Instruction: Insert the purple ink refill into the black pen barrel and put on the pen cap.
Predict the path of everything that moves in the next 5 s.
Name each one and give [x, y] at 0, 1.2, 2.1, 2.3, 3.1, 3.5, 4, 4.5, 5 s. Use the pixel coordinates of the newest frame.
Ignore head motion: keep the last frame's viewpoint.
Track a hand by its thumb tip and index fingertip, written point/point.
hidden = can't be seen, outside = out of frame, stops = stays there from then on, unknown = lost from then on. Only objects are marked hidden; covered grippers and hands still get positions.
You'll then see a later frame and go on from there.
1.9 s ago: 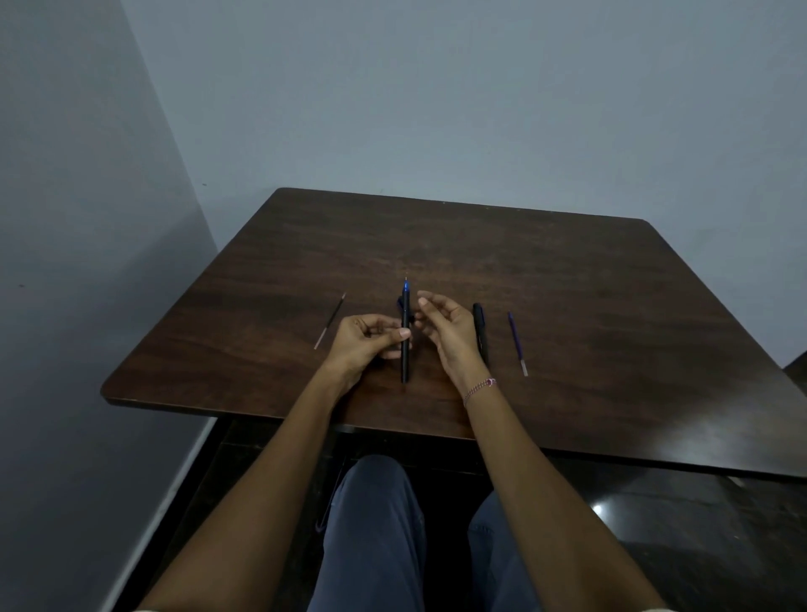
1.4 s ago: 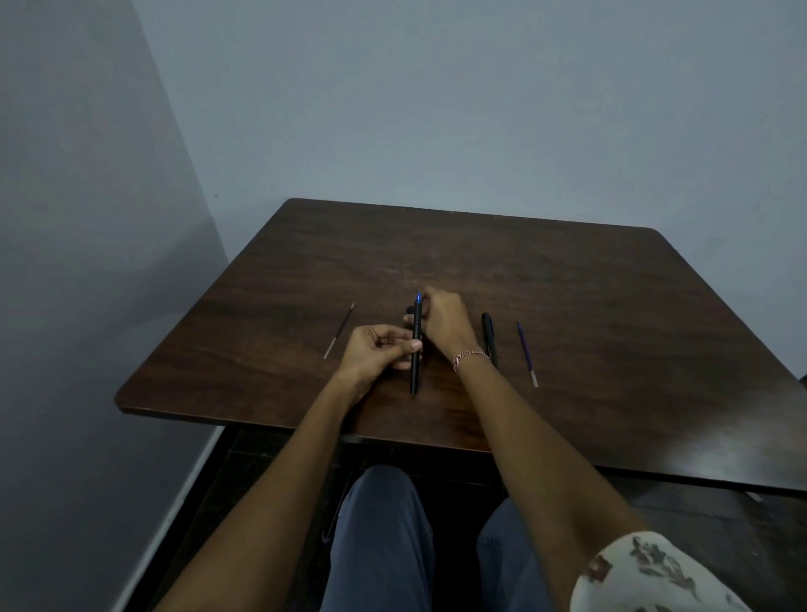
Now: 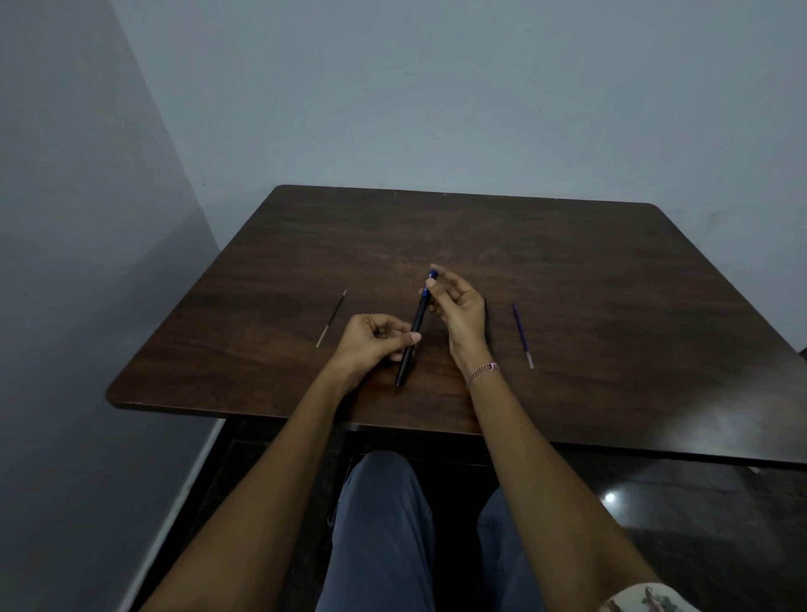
black pen: [412, 339] [416, 324] [417, 328] [418, 327] [415, 324] [413, 328] [446, 311] [583, 324] [636, 336]
dark pen cap: [430, 283] [427, 281] [432, 286] [432, 284] [420, 283] [419, 285] [451, 279] [577, 297] [622, 309]
left hand: [418, 337]/[413, 334] [418, 343]/[414, 325] [425, 345]/[411, 331] [422, 343]/[415, 329] [416, 336]/[414, 329] [415, 339]/[414, 331] [444, 349]/[441, 319] [592, 361]/[574, 325] [659, 375]/[633, 351]
right hand: [426, 283]/[431, 269] [412, 296]/[429, 265] [413, 295]/[433, 273] [413, 295]/[434, 271] [397, 311]/[421, 267] [399, 310]/[419, 274] [431, 296]/[457, 268] [568, 276]/[567, 277] [639, 287]/[626, 311]

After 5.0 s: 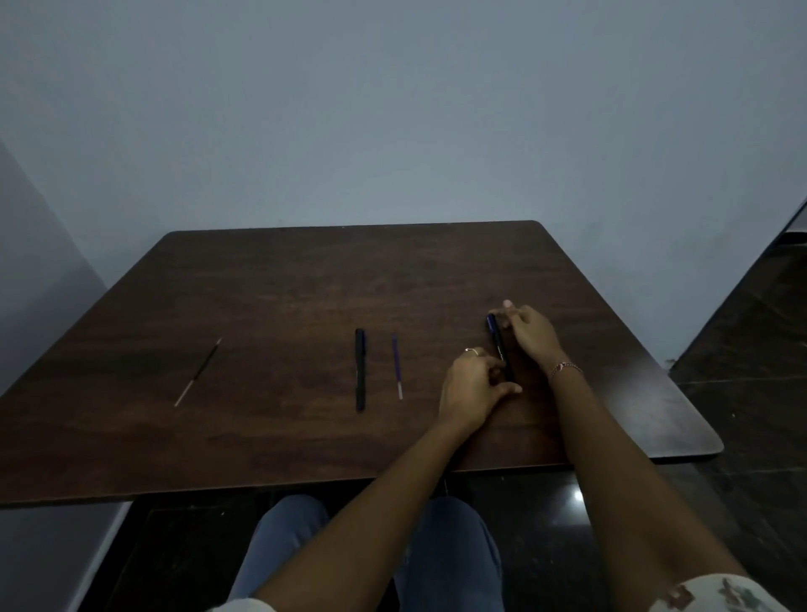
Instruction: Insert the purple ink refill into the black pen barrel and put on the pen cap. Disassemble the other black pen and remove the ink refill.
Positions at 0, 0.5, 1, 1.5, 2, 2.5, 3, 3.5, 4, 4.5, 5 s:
black pen barrel: [361, 382] [361, 382] [361, 382] [361, 382] [359, 359] [334, 346] [331, 349] [329, 353] [332, 356] [335, 359] [328, 358]
dark pen cap: [361, 343] [361, 343] [361, 343] [361, 343] [354, 333] [332, 313] [330, 311] [322, 310] [299, 304] [311, 337] hidden
left hand: [520, 389]/[501, 367] [517, 386]/[500, 365] [491, 370]/[476, 344] [348, 315]/[344, 311] [345, 329]/[342, 334] [334, 319]/[332, 320] [327, 316]/[345, 320] [326, 314]/[333, 318] [296, 303]/[310, 306] [317, 339]/[302, 341] [301, 337]/[311, 322]
right hand: [506, 303]/[502, 327] [493, 315]/[491, 313] [511, 299]/[507, 303] [372, 350]/[375, 339] [358, 363]/[360, 342] [336, 348]/[336, 350] [332, 353]/[337, 362] [332, 358]/[334, 357] [335, 358]/[340, 354] [335, 360]/[340, 351] [327, 360]/[330, 354]

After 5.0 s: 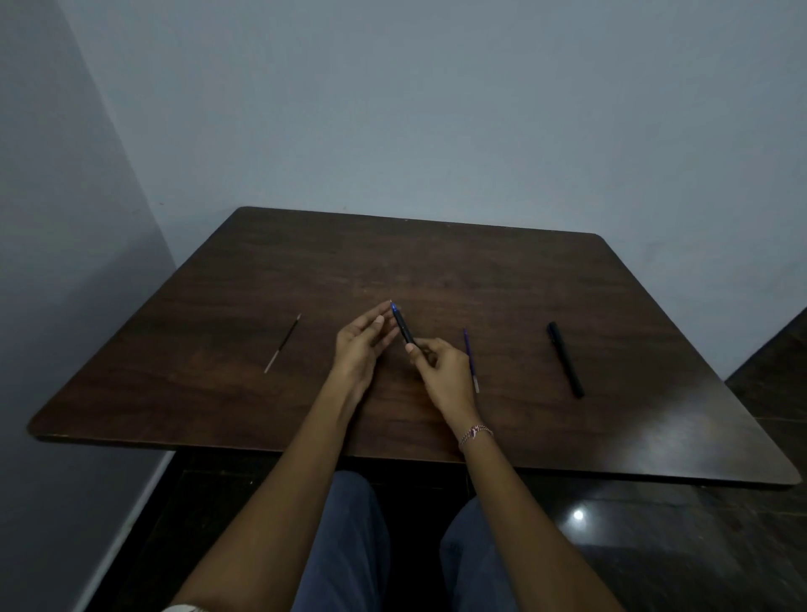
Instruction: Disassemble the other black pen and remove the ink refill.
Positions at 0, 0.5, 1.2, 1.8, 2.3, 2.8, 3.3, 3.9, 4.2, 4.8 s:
right hand: [409, 346]/[409, 341] [400, 356]/[404, 347] stops

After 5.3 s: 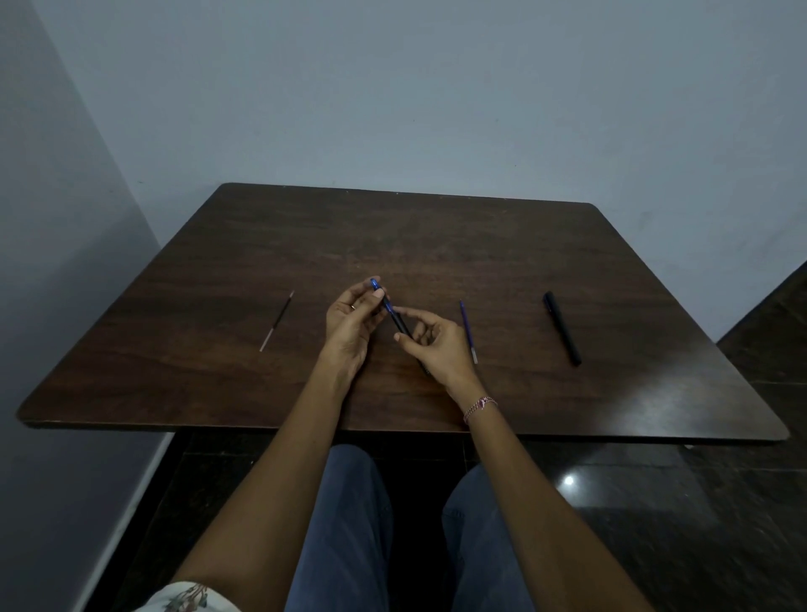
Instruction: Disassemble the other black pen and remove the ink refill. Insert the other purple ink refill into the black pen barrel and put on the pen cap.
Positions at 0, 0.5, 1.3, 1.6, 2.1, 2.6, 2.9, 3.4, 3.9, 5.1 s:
blue-tipped pen grip section: [377, 289] [369, 279] [355, 309] stops
purple ink refill: [388, 308] [384, 305] [394, 296] [395, 295] [404, 289] [402, 279] [391, 265] [296, 274] [255, 318] [259, 322]
left hand: [381, 295]/[377, 281] [372, 284]/[364, 271] [362, 312]/[349, 305] [347, 277]/[339, 280] [400, 288]/[398, 289] [397, 273]/[396, 279] [379, 249]/[378, 255] [294, 249]/[289, 255] [268, 291]/[257, 297] [401, 313]/[404, 313]
right hand: [396, 334]/[395, 305] [395, 335]/[393, 310] [399, 327]/[401, 303] [398, 326]/[401, 301] [400, 320]/[408, 292] [400, 322]/[410, 292] [398, 323]/[409, 297] [398, 324]/[408, 299] [398, 324]/[407, 300] [406, 317]/[418, 314]

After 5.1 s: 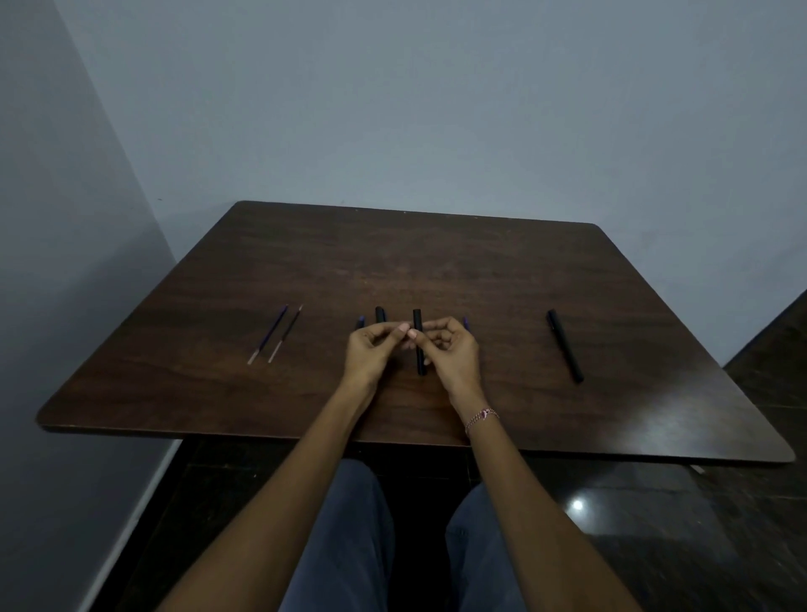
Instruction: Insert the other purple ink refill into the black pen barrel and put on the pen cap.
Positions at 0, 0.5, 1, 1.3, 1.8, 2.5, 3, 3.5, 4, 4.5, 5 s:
black pen barrel: [419, 342] [416, 337] [412, 344] [410, 346] [409, 350] [416, 356] [416, 356] [416, 355] [415, 354] [407, 346] [353, 332]
purple ink refill: [467, 324] [467, 324] [467, 324] [466, 354] [443, 334] [489, 316] [464, 322] [450, 324] [432, 327] [413, 312] [343, 292]
left hand: [406, 328]/[408, 328] [408, 330]/[408, 322] [416, 334]/[410, 322] [417, 337]/[411, 327] [417, 336]/[415, 331] [422, 346]/[425, 344] [423, 344]/[426, 340] [423, 345]/[425, 340] [423, 344]/[424, 339] [412, 335]/[411, 327] [358, 320]/[354, 312]
right hand: [410, 332]/[422, 329] [418, 326]/[416, 332] [462, 334]/[469, 332] [466, 336]/[478, 332] [452, 324]/[452, 319] [473, 314]/[481, 308] [439, 329]/[435, 322] [443, 324]/[439, 325] [446, 321]/[441, 322] [456, 311]/[454, 297] [439, 316]/[439, 307]

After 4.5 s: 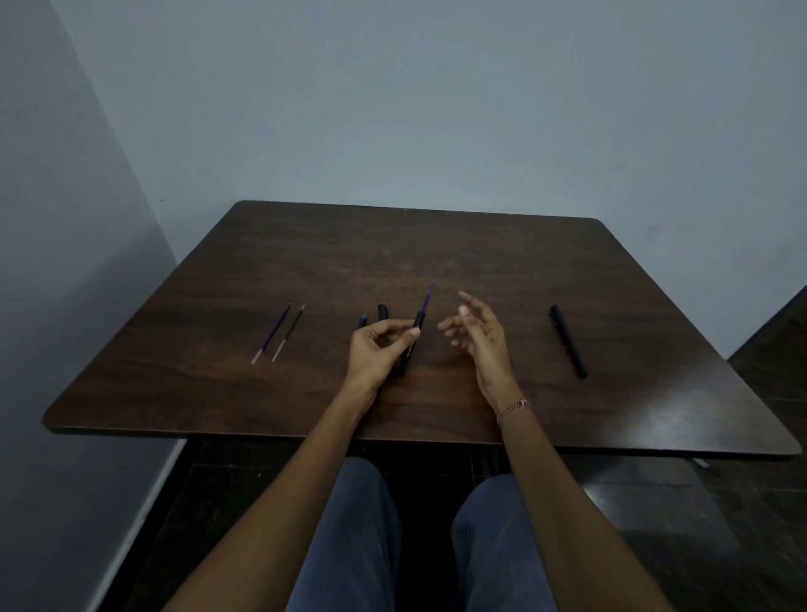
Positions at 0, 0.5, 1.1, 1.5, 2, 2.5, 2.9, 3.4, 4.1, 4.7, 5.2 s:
black pen barrel: [411, 343] [356, 330] [347, 327] [349, 327] [362, 330] [403, 338] [398, 349] [403, 351] stops
blue-tipped pen grip section: [363, 322] [363, 322] [372, 312] [377, 305] [385, 297] [438, 297] [458, 296] [456, 298] [443, 305] [433, 313] [433, 318]
purple ink refill: [425, 304] [352, 287] [323, 284] [316, 283] [330, 288] [395, 295] [414, 315] [416, 347] [418, 345] hidden hidden
left hand: [416, 332]/[415, 324] [362, 317]/[357, 310] [347, 314]/[343, 308] [347, 313]/[343, 309] [359, 315]/[354, 312] [406, 325]/[402, 320] [410, 336]/[406, 334] [414, 339]/[411, 338] [416, 341]/[413, 339] stops
right hand: [460, 307]/[457, 294] [443, 312]/[442, 303] [362, 307]/[359, 306] [360, 313]/[364, 315] [385, 308]/[390, 299] [436, 301]/[450, 282] [457, 296]/[470, 284] [457, 294]/[471, 282] [447, 298]/[454, 282] [438, 303]/[441, 293] [430, 303]/[440, 301]

